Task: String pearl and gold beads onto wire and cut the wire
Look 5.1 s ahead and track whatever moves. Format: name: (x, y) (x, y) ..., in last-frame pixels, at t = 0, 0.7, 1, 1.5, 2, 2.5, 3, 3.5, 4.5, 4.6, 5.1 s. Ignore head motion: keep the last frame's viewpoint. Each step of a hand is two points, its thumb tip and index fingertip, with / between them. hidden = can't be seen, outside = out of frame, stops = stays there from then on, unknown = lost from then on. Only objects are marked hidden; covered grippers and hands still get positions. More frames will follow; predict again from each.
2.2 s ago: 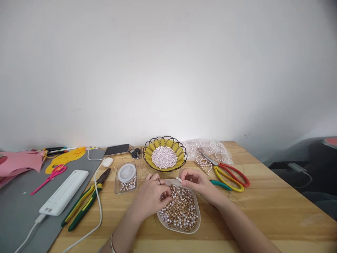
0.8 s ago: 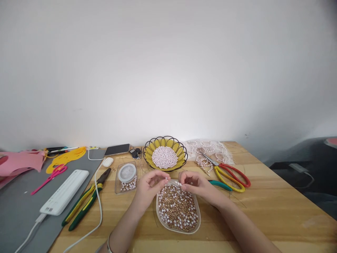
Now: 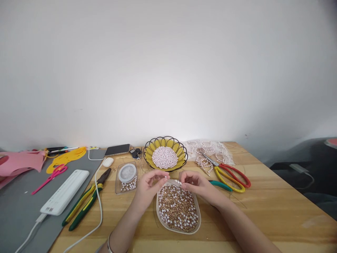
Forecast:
thin wire strung with beads: (179, 183) (178, 183) (178, 184) (178, 183) (179, 179) (184, 171) (184, 171) (183, 171) (179, 185) stops
white pearl bead: (166, 177) (169, 178) (169, 178) (168, 180) (176, 177) hidden hidden hidden hidden hidden hidden
left hand: (168, 179)/(168, 176) (168, 180)/(171, 178) (167, 179)/(170, 179) (168, 182)/(167, 181) (168, 178)/(171, 179) (172, 201)/(172, 202) (172, 202)/(173, 201) (166, 197)/(174, 195) (168, 182)/(161, 172) stops
right hand: (179, 186)/(184, 187) (179, 186)/(183, 188) (178, 186)/(183, 188) (178, 186)/(183, 188) (181, 182)/(184, 184) (184, 175)/(187, 178) (185, 175)/(187, 178) (184, 176)/(186, 179) (181, 190)/(184, 191) stops

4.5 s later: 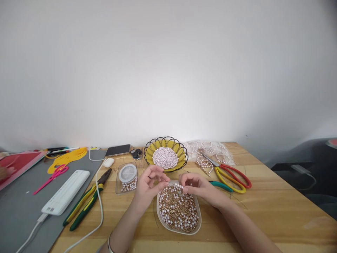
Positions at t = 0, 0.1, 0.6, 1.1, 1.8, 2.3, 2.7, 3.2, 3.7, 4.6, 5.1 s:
thin wire strung with beads: (180, 186) (180, 186) (179, 187) (179, 187) (179, 187) (179, 186) (178, 188) (183, 177) (181, 177) (180, 183) (179, 184)
left hand: (169, 182)/(162, 173) (169, 183)/(161, 173) (169, 184)/(162, 174) (170, 185)/(163, 175) (170, 185)/(163, 175) (169, 184)/(165, 176) (173, 188)/(170, 177) (168, 182)/(168, 190) (169, 190)/(173, 191) (170, 181)/(167, 177) (170, 182)/(164, 175)
right hand: (181, 190)/(184, 191) (181, 190)/(184, 192) (181, 191)/(184, 193) (181, 191)/(184, 193) (180, 191)/(184, 193) (181, 191)/(184, 193) (180, 191)/(184, 193) (184, 180)/(186, 183) (183, 181)/(185, 183) (181, 186)/(185, 188) (181, 188)/(184, 189)

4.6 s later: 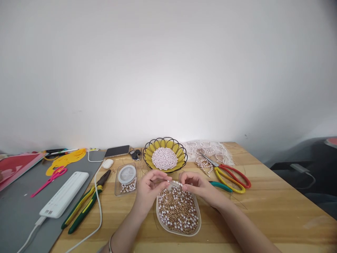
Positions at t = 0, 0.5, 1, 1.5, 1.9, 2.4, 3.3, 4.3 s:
thin wire strung with beads: (179, 183) (178, 185) (178, 185) (177, 185) (179, 176) stops
left hand: (169, 182)/(166, 178) (169, 183)/(163, 176) (168, 182)/(164, 177) (169, 184)/(170, 181) (161, 178)/(167, 182) (168, 190)/(172, 192) (167, 190)/(169, 194) (172, 200)/(172, 202)
right hand: (181, 187)/(184, 188) (180, 188)/(183, 190) (180, 188)/(183, 190) (179, 189)/(182, 190) (182, 181)/(185, 183) stops

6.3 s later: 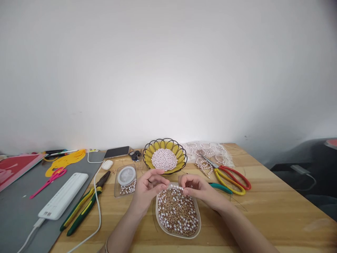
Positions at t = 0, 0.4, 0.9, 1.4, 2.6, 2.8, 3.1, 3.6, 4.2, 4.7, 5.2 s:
left hand: (167, 185)/(163, 173) (167, 185)/(164, 172) (168, 186)/(165, 173) (168, 186)/(166, 175) (167, 182)/(163, 193) (166, 181)/(162, 191) (166, 181)/(162, 190) (172, 188)/(169, 197) (174, 191)/(173, 199) (167, 181)/(164, 189) (171, 187)/(172, 193)
right hand: (181, 192)/(184, 193) (181, 193)/(185, 193) (180, 192)/(184, 194) (180, 192)/(184, 194) (179, 191)/(183, 193) (180, 188)/(184, 189) (182, 186)/(186, 188) (179, 189)/(182, 192) (173, 197)/(177, 199) (175, 195)/(179, 197) (177, 188)/(179, 190)

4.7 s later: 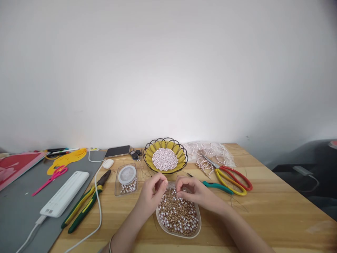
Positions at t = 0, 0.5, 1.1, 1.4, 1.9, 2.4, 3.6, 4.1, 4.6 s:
thin wire strung with beads: (174, 190) (175, 187) (177, 183) (178, 183) (181, 191) (179, 191) (180, 185) (183, 176) (183, 177)
white pearl bead: hidden hidden hidden hidden (168, 183) (166, 181) (180, 184) (184, 176) (184, 176)
left hand: (167, 180)/(165, 189) (171, 187)/(172, 192) (176, 200)/(178, 202) (172, 196)/(179, 194) (170, 183)/(165, 174) (168, 183)/(165, 174) (163, 180)/(166, 172) (174, 206)/(175, 201) (180, 213)/(180, 213)
right hand: (175, 195)/(180, 196) (178, 188)/(180, 190) (178, 182)/(181, 186) (179, 182)/(182, 185) (181, 193)/(186, 196) (179, 195)/(186, 196) (180, 186)/(182, 187) (183, 177)/(185, 181) (183, 177)/(185, 181)

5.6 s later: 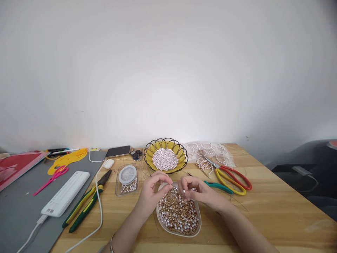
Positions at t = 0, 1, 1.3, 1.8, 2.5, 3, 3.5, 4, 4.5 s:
thin wire strung with beads: (181, 190) (181, 191) (180, 190) (184, 178) (183, 180) (180, 188) (180, 188) (179, 188) (179, 183)
white pearl bead: (184, 191) (184, 193) (181, 191) (184, 178) (183, 180) (182, 189) (181, 189) (181, 189) (181, 184)
white pearl bead: hidden hidden hidden hidden (175, 189) (169, 182) (170, 182) (172, 182) (179, 182)
left hand: (172, 184)/(171, 185) (173, 186)/(173, 187) (173, 186)/(173, 180) (175, 197)/(181, 195) (172, 188)/(174, 189) (171, 183)/(167, 182) (171, 182)/(169, 183) (171, 184)/(174, 182) (169, 181)/(171, 177)
right hand: (182, 194)/(189, 196) (182, 197)/(189, 198) (181, 193)/(183, 193) (184, 178)/(186, 182) (182, 182)/(184, 184) (181, 192)/(185, 194) (180, 192)/(185, 193) (179, 192)/(185, 193) (181, 186)/(183, 188)

